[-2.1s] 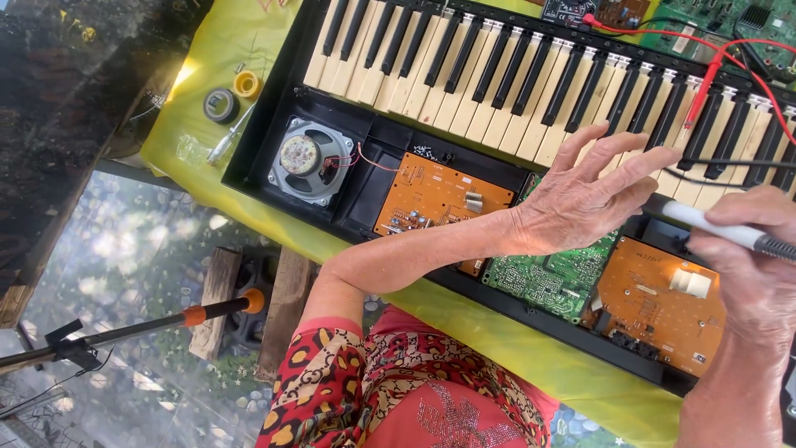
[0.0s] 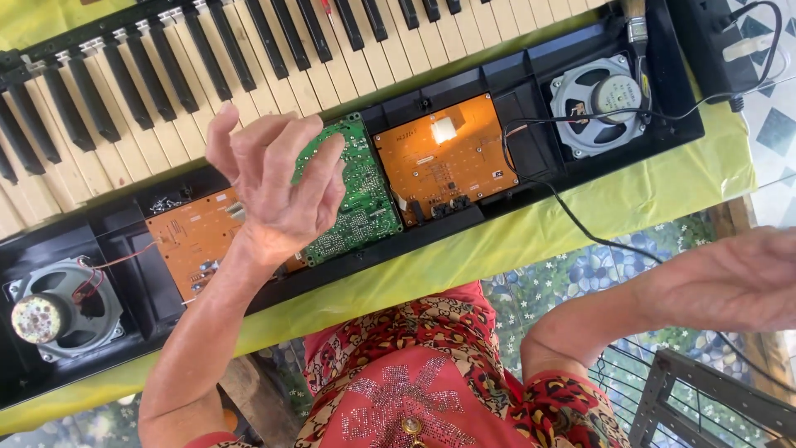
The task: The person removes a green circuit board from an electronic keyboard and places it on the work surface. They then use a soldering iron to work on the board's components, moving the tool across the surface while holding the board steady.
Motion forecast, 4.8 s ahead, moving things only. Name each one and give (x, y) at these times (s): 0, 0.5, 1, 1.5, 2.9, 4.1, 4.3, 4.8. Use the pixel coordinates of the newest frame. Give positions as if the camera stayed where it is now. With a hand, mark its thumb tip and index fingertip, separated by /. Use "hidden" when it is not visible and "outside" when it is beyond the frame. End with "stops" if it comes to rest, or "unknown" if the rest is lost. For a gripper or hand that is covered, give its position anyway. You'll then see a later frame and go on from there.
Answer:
white and grey soldering iron: hidden (634, 209) (421, 211) (325, 56) (350, 131) (339, 145) stops
left hand: (329, 140)/(338, 137) (332, 238)/(328, 226) (265, 263)/(269, 253) (258, 219)/(251, 192) (298, 174)/(264, 138) (304, 180)/(267, 137) (304, 180)/(267, 137) (301, 182)/(260, 139)
right hand: outside (608, 195)/(612, 186) (368, 207)/(388, 188) (290, 85)/(299, 68) (291, 143)/(297, 140) (284, 157)/(287, 150) (280, 153)/(283, 151) (283, 145)/(289, 150)

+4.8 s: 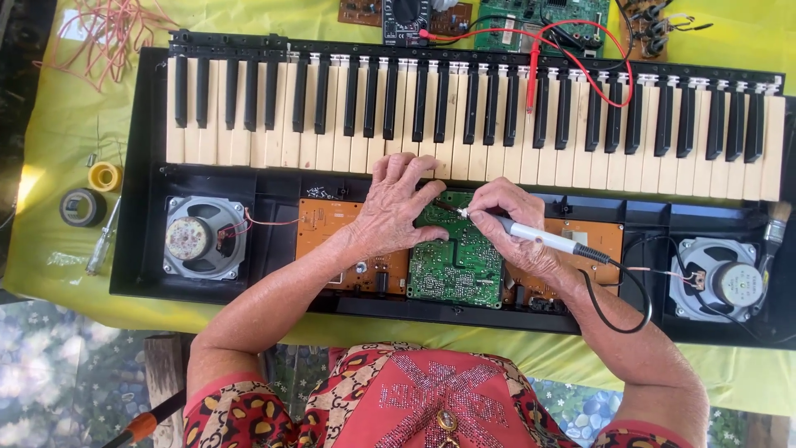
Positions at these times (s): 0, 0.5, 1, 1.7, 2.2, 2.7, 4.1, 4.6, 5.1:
white and grey soldering iron: (515, 229) (518, 230) (521, 231) (521, 231) (522, 230) (529, 225) (528, 231) (535, 228) (524, 228)
left hand: (452, 236)/(439, 191) (453, 234)/(444, 190) (453, 234)/(445, 189) (453, 234)/(445, 189) (454, 234)/(445, 189) (453, 234)/(445, 189) (442, 209)/(446, 189) (434, 208)/(444, 190) (432, 209)/(444, 190)
right hand: (469, 210)/(469, 214) (472, 208)/(473, 215) (474, 209)/(475, 215) (476, 209)/(477, 214) (476, 210)/(477, 215) (484, 202)/(485, 209) (482, 209)/(484, 216) (488, 205)/(488, 213) (477, 207)/(479, 214)

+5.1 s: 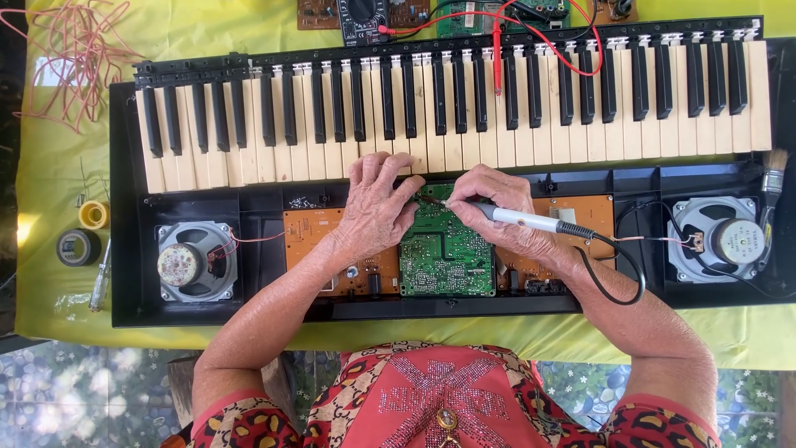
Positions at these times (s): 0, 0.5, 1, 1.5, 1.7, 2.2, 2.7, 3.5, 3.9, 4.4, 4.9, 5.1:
white and grey soldering iron: (498, 214) (497, 217) (497, 215) (497, 215) (500, 213) (506, 212) (505, 210) (505, 213) (501, 213) (512, 210) (517, 190) (552, 176)
left hand: (411, 206)/(419, 185) (411, 207)/(419, 186) (411, 207)/(418, 186) (412, 207)/(419, 185) (413, 206)/(420, 185) (413, 206)/(420, 185) (414, 205)/(419, 184) (415, 205)/(422, 183) (415, 206)/(422, 183) (415, 205)/(423, 184) (437, 223)/(424, 186) (437, 225)/(426, 187)
right hand: (448, 199)/(451, 205) (448, 200)/(451, 206) (448, 199)/(452, 207) (448, 202)/(450, 206) (451, 198)/(454, 203) (457, 195)/(460, 203) (457, 196)/(459, 203) (455, 197)/(458, 203) (452, 198)/(454, 203) (462, 193)/(465, 201) (468, 196)/(471, 188) (501, 188)/(500, 168)

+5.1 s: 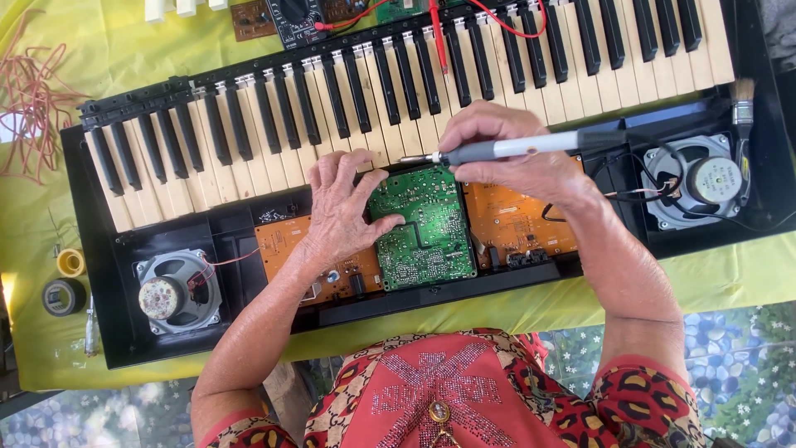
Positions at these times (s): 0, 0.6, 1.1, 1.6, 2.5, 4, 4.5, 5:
white and grey soldering iron: (499, 149) (500, 120) (490, 131) (497, 122) (493, 124) (485, 134) (481, 138) (476, 143)
left hand: (403, 216)/(384, 180) (445, 312)/(438, 255) (447, 310)/(468, 256) (442, 300)/(462, 256) stops
right hand: (450, 170)/(446, 150) (451, 132)/(457, 127) (449, 145)/(453, 147) (463, 134)/(467, 141) (456, 138)/(457, 142) (444, 144)/(446, 149) (437, 148)/(439, 152) (431, 153)/(434, 155)

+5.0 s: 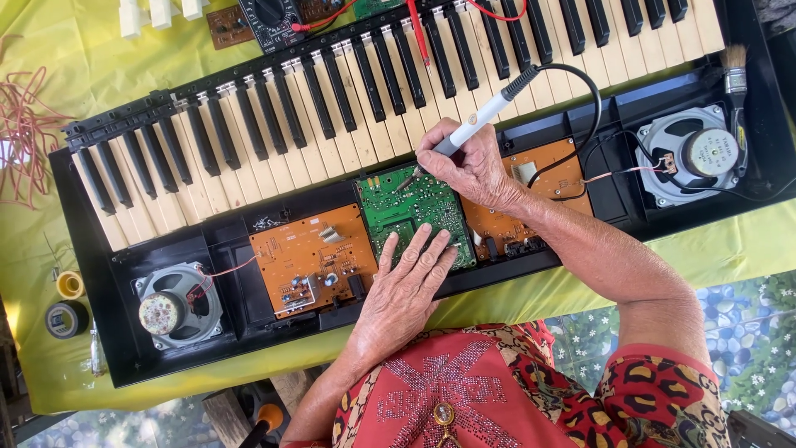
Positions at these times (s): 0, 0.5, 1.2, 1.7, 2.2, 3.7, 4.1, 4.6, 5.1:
white and grey soldering iron: (460, 136) (454, 140) (449, 145) (441, 155) (438, 159) (444, 150) (445, 149) (448, 145) (450, 143)
right hand: (416, 149)/(419, 151) (410, 157)/(412, 158) (405, 157)/(407, 156) (397, 170)/(399, 161) (395, 182)/(394, 172) (402, 171)/(402, 166) (404, 171)/(403, 167) (407, 166)/(408, 162) (409, 164)/(411, 161)

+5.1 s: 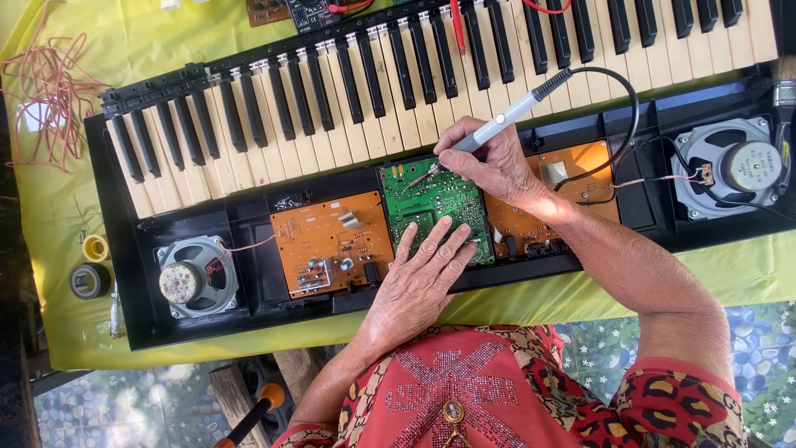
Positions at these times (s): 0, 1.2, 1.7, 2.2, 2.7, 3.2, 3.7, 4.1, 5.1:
white and grey soldering iron: (481, 134) (487, 129) (491, 126) (494, 123) (494, 122) (493, 122) (495, 121) (496, 118) (506, 110)
right hand: (437, 153)/(439, 150) (438, 150)/(441, 149) (444, 148)/(446, 147) (448, 143)/(451, 145) (448, 143)/(452, 146) (447, 141)/(450, 144) (448, 139)/(452, 143) (452, 135)/(455, 140) (457, 124)/(461, 129)

